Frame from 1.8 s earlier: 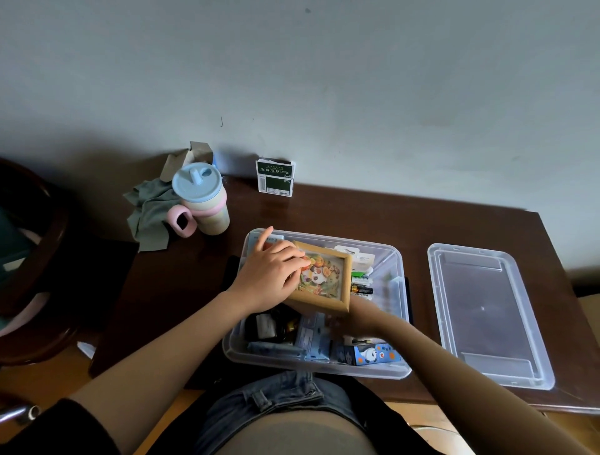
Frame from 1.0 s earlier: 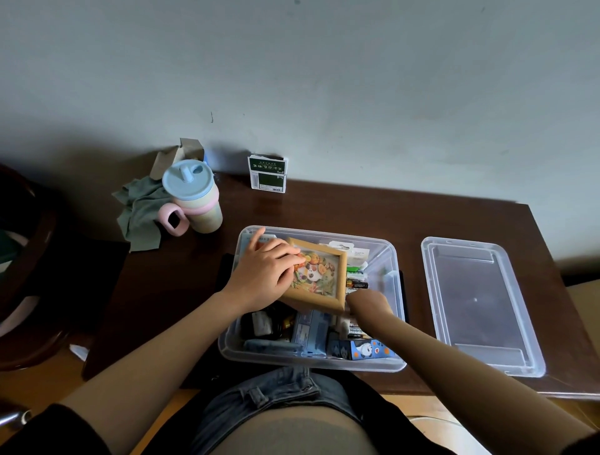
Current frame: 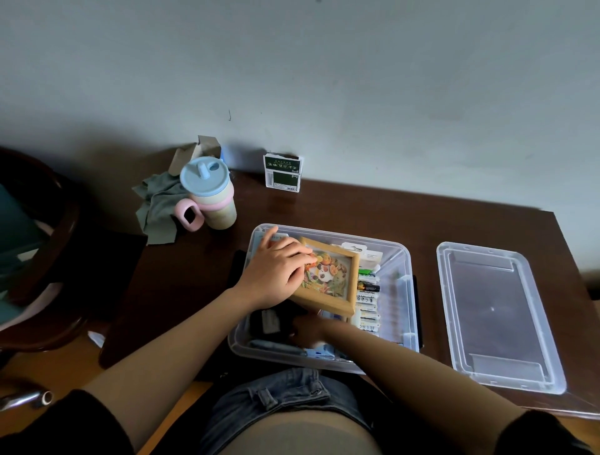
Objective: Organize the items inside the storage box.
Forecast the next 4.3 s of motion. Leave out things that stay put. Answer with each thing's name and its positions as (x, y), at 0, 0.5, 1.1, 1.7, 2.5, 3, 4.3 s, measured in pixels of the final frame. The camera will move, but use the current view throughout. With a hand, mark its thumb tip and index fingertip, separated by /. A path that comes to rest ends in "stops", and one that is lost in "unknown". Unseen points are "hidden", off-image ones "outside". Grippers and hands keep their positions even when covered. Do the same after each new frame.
blue panda carton: (373, 353) (373, 353) (373, 353) (373, 353) (373, 353) (370, 353) (307, 328)
right hand: (291, 336)/(300, 341) (301, 330)/(296, 323) (368, 312)/(378, 316) (379, 326)/(374, 319) (376, 325)/(371, 317) (335, 342)/(360, 337) (348, 322)/(356, 334)

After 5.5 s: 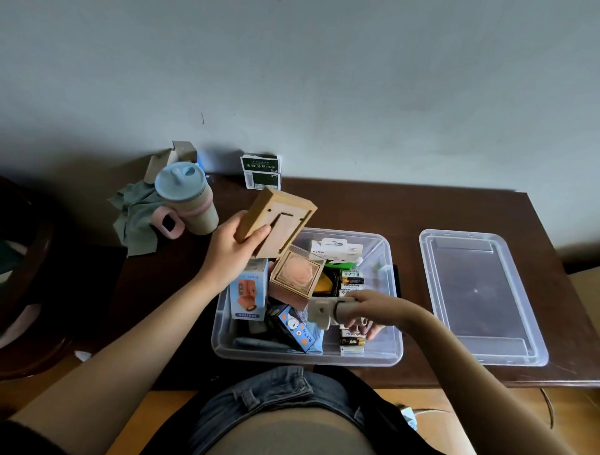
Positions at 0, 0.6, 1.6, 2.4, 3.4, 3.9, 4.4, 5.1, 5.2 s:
wooden picture frame: (277, 223) (262, 235) (254, 234) (282, 248) stops
pink rose gift box: (295, 278) (301, 278) (320, 315) (304, 291) (312, 283) stops
blue panda carton: (292, 327) (292, 327) (292, 327) (292, 327) (292, 327) (292, 327) (308, 315) (306, 342) (306, 342)
small white handheld fan: (328, 311) (266, 324) stops
left hand: (268, 228)/(266, 225) (242, 227)/(246, 229) (232, 226)/(232, 220) (264, 236)/(266, 236) (266, 236)/(266, 231) (263, 236)/(265, 231) stops
right hand: (341, 322)/(336, 318) (296, 282)/(315, 302) (321, 303)/(330, 311) (320, 258)/(321, 265) (320, 311)/(312, 313) (331, 297)/(330, 309) (299, 333)/(310, 320) (299, 321)/(297, 315) (277, 321)/(275, 308)

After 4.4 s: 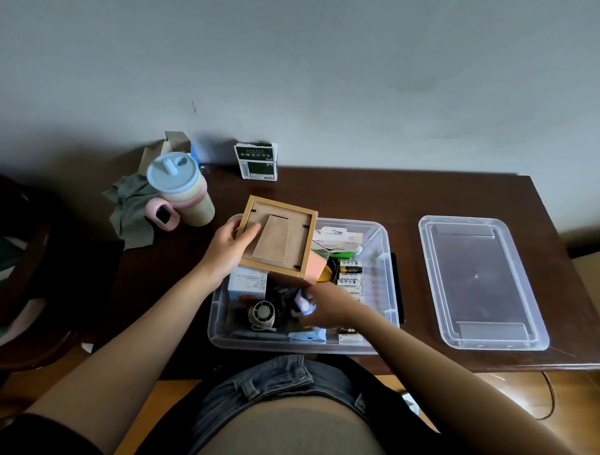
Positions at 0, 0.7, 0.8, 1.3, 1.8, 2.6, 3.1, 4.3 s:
wooden picture frame: (277, 237) (278, 235) (278, 234) (272, 228) (270, 227) (264, 248) (261, 254) (264, 288)
blue panda carton: (302, 303) (289, 330) stops
small white handheld fan: (262, 315) (262, 315) (262, 315) (279, 315) (285, 316) (297, 317) stops
light blue box with orange picture: (247, 283) (247, 283) (247, 283) (247, 283) (247, 283) (253, 303) (259, 299) (259, 299)
left hand: (257, 225)/(261, 220) (255, 222)/(260, 219) (254, 222)/(260, 220) (249, 219)/(250, 218) (246, 218)/(249, 217) (242, 232)/(250, 230) (248, 252)/(247, 234) (249, 276)/(256, 268)
right hand: (297, 321)/(308, 308) (296, 310)/(295, 304) (273, 311)/(271, 298) (293, 307)/(302, 295) (257, 319)/(274, 314) (287, 308)/(290, 318) (303, 289)/(318, 245) (321, 292)/(329, 256)

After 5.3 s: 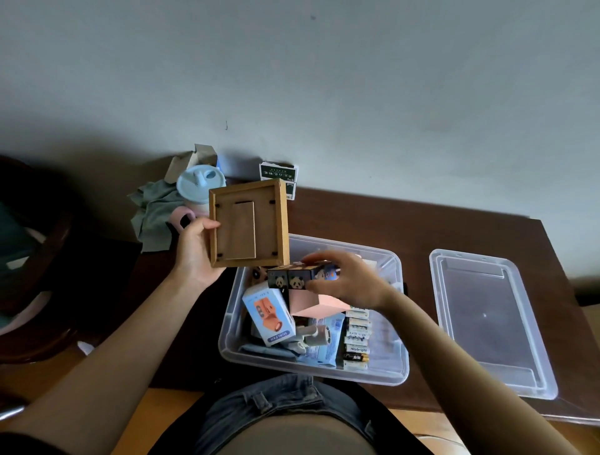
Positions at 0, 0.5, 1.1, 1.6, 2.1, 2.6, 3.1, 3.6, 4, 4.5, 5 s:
wooden picture frame: (248, 224) (282, 252) (350, 305) (366, 315) (374, 307) (368, 306) (356, 314) (363, 315) (364, 314) (368, 310) (340, 329)
blue panda carton: (302, 276) (327, 279) (317, 274) stops
small white handheld fan: (308, 337) (308, 337) (308, 337) (321, 341) (318, 341) (282, 275) (287, 263) stops
light blue wipes packet: (329, 341) (329, 341) (329, 341) (329, 341) (329, 341) (329, 341) (329, 341) (333, 350) (332, 349) (306, 341) (293, 329)
left hand: (221, 223)/(236, 209) (252, 242)/(268, 233) (314, 276)/(327, 286) (312, 326)/(301, 336) (326, 345)/(318, 328) (274, 263)/(263, 254) (279, 242)/(267, 243) (312, 345)/(316, 348) (333, 341)/(317, 335) (296, 315)/(292, 321) (291, 312)/(295, 300)
right hand: (305, 281)/(300, 260) (334, 279)/(314, 250) (363, 303)/(367, 292) (377, 316)/(375, 299) (386, 308)/(387, 294) (378, 307)/(377, 293) (368, 316)/(367, 301) (373, 319)/(379, 305) (376, 320)/(381, 304) (381, 313)/(389, 301) (356, 335)/(361, 321)

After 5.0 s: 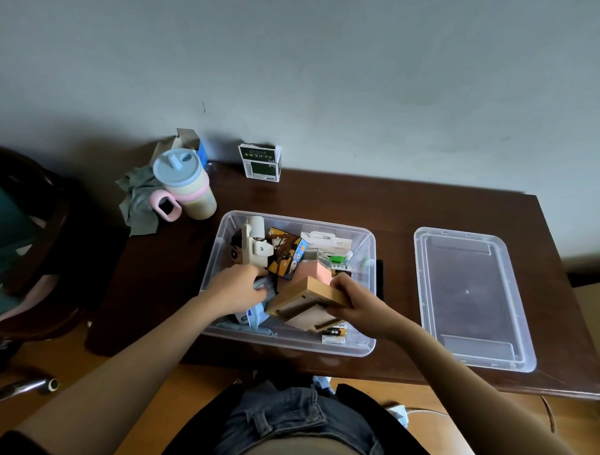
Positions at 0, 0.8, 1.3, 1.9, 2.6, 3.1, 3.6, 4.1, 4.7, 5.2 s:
wooden picture frame: (307, 304) (301, 311) (307, 306) (303, 315) (287, 329) (294, 326) stops
pink rose gift box: (311, 270) (311, 270) (311, 270) (311, 270) (311, 270) (302, 277) (301, 287) (313, 295) (275, 292) (287, 300)
blue panda carton: (286, 253) (286, 253) (286, 253) (286, 253) (286, 253) (286, 253) (290, 243) (280, 228) stops
small white handheld fan: (255, 242) (255, 242) (255, 242) (255, 242) (255, 242) (258, 234) (268, 237) (277, 241) (275, 236) (269, 239)
light blue box with orange picture: (243, 287) (243, 287) (243, 287) (243, 287) (243, 287) (243, 287) (243, 287) (243, 287) (243, 287) (241, 269)
light blue wipes packet: (255, 302) (228, 289) (227, 272) stops
blue cartoon tissue packet: (244, 328) (244, 328) (256, 329) (240, 312) (237, 317) (235, 307) stops
left hand: (264, 289)/(270, 278) (266, 298)/(269, 298) (260, 313)/(255, 312) (230, 298)/(219, 293) (235, 306)/(232, 316) (265, 268)/(268, 269) (303, 257)/(292, 228) (281, 262)/(284, 247) (263, 223)/(277, 236) (243, 260)/(241, 264)
right hand: (326, 309)/(330, 296) (320, 320)/(325, 304) (321, 315)/(327, 300) (321, 322)/(309, 296) (292, 329)/(292, 326) (309, 264)/(334, 260) (294, 268)/(315, 268) (313, 299)/(323, 267) (284, 310)/(291, 260) (303, 308)/(294, 266)

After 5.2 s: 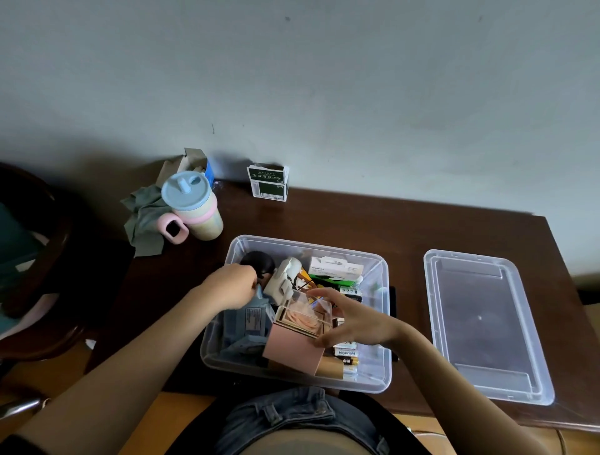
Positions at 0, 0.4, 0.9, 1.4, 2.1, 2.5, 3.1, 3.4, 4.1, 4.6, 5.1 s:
pink rose gift box: (299, 333) (302, 330) (252, 309) (250, 328) stops
blue panda carton: (304, 280) (304, 280) (304, 280) (304, 280) (304, 280) (303, 307) (329, 316) (328, 320) (334, 315) (334, 324) (335, 330)
light blue box with orange picture: (251, 298) (263, 302) (255, 219) (284, 257) (277, 258) (306, 267) (333, 280) (334, 279) (341, 280) (344, 279) (352, 282)
left hand: (252, 287)/(249, 291) (256, 305)/(262, 287) (229, 211)/(237, 213) (263, 246)/(263, 244) (255, 248)/(257, 243) (299, 274)/(297, 244) (330, 284)/(330, 262) (327, 279)/(332, 261) (325, 283)/(324, 258) (328, 299)/(330, 269) (332, 290)/(329, 263)
right hand: (315, 342)/(305, 295) (319, 334)/(310, 294) (274, 317)/(268, 274) (339, 297)/(337, 293) (309, 315)/(326, 297) (292, 310)/(291, 297) (296, 306)/(289, 297) (294, 306)/(289, 299) (294, 301)/(293, 298) (294, 308)/(293, 302) (307, 307)/(304, 306)

